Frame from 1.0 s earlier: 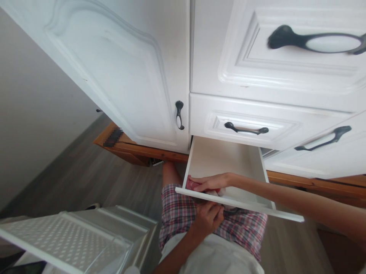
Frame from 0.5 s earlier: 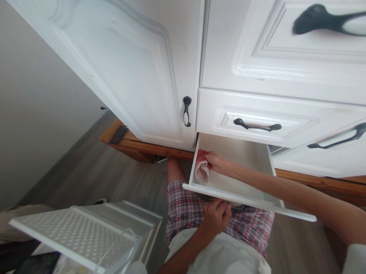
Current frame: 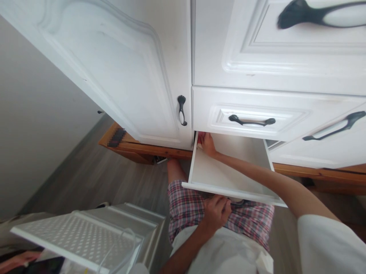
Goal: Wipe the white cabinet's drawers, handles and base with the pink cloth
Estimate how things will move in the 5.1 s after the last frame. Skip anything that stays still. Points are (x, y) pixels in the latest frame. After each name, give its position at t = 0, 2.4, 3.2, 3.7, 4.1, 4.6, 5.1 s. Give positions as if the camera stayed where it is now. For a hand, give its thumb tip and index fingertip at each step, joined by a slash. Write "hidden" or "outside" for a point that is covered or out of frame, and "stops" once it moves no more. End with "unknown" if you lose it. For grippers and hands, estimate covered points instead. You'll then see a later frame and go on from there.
pink and white cloth: (201, 139) (269, 188) (241, 151) (297, 188) (285, 167) (272, 146) (200, 139)
white drawer with black handle: (233, 179) (236, 177) (228, 173) (233, 151) (232, 146) (228, 147) (228, 147)
left hand: (227, 203)/(230, 205) (231, 205)/(229, 198) (231, 193)/(229, 188) (228, 158)/(227, 159) (227, 151)/(227, 152) (202, 158)/(205, 156) (179, 175)/(173, 169)
right hand: (197, 135)/(196, 135) (245, 185)/(246, 185) (238, 156)/(231, 142) (306, 193)/(281, 178) unknown

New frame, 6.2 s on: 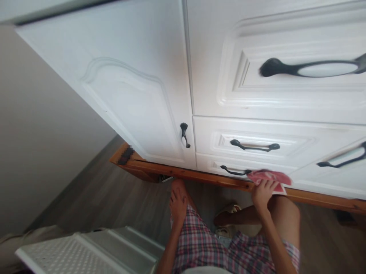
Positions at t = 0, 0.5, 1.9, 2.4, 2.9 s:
pink and white cloth: (270, 180) (271, 167) (289, 233) outside outside
white drawer with black handle: (255, 142) (255, 142) (257, 142) (267, 172) (270, 197)
left hand: (183, 197)/(177, 189) (183, 196)/(177, 188) (258, 158)/(259, 146) (262, 207)/(274, 199) outside/(293, 264)
right hand: (257, 184)/(258, 178) (244, 169)/(272, 165) (300, 238)/(295, 236) outside outside

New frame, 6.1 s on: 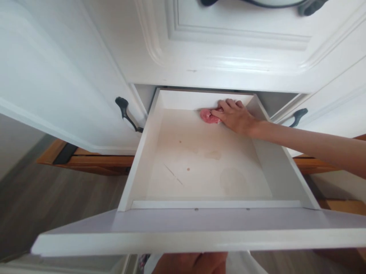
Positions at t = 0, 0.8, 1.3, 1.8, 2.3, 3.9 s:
pink and white cloth: (213, 115) (234, 189) (168, 189) (165, 146) (163, 115) (247, 146)
white drawer with black handle: hidden (209, 180) (222, 181) (225, 181) (216, 182) (221, 186)
right hand: (223, 118)/(212, 115) (255, 192)/(228, 193) (172, 185)/(153, 189) unknown

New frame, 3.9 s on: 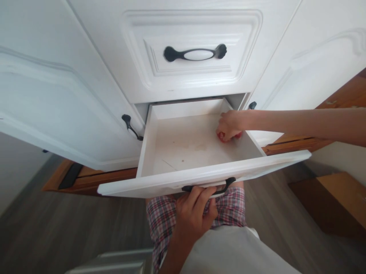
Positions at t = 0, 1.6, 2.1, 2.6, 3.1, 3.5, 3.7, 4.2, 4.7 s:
pink and white cloth: (226, 135) hidden (252, 164) (245, 102) (200, 95) (162, 132) (187, 138) (233, 106) (153, 120)
white drawer with black handle: (200, 156) (194, 126) (193, 117) stops
left hand: (209, 196)/(215, 188) (197, 142)/(202, 135) (190, 137)/(193, 126) (156, 188)/(151, 186) stops

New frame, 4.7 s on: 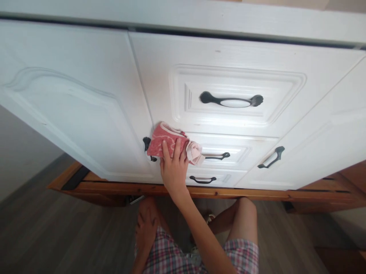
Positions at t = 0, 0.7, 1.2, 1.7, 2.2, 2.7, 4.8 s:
pink and white cloth: (172, 145) (255, 158) (182, 140) (205, 167) (251, 179) (237, 227) (326, 249)
white drawer with black handle: (203, 177) (203, 177) (203, 177) (203, 177) (203, 177) (210, 179) (215, 211)
left hand: (154, 216)/(148, 208) (154, 215)/(148, 208) (154, 216)/(147, 208) (154, 216)/(147, 208) (163, 211)/(163, 204) (201, 194)/(203, 180) (201, 236)/(206, 223)
right hand: (164, 159)/(163, 140) (239, 163)/(252, 154) (171, 153)/(175, 133) (199, 173)/(197, 164) (248, 185)/(253, 179) (251, 226)/(240, 214) (320, 242)/(318, 231)

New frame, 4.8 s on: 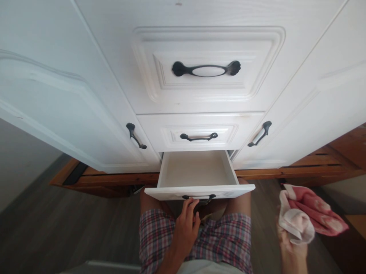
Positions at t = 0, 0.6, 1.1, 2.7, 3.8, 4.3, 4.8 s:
pink and white cloth: (309, 213) (186, 178) (173, 155) hidden hidden (228, 195) (209, 203)
white drawer with black handle: (199, 186) (193, 201) (192, 198) (199, 196) (200, 198) (197, 198) (195, 199)
left hand: (195, 212)/(199, 201) (194, 236)/(201, 226) (194, 235)/(201, 226) (191, 232)/(200, 228) (191, 233)/(199, 225) stops
right hand: (304, 208)/(304, 199) (192, 179)/(184, 161) (169, 157)/(169, 152) unknown

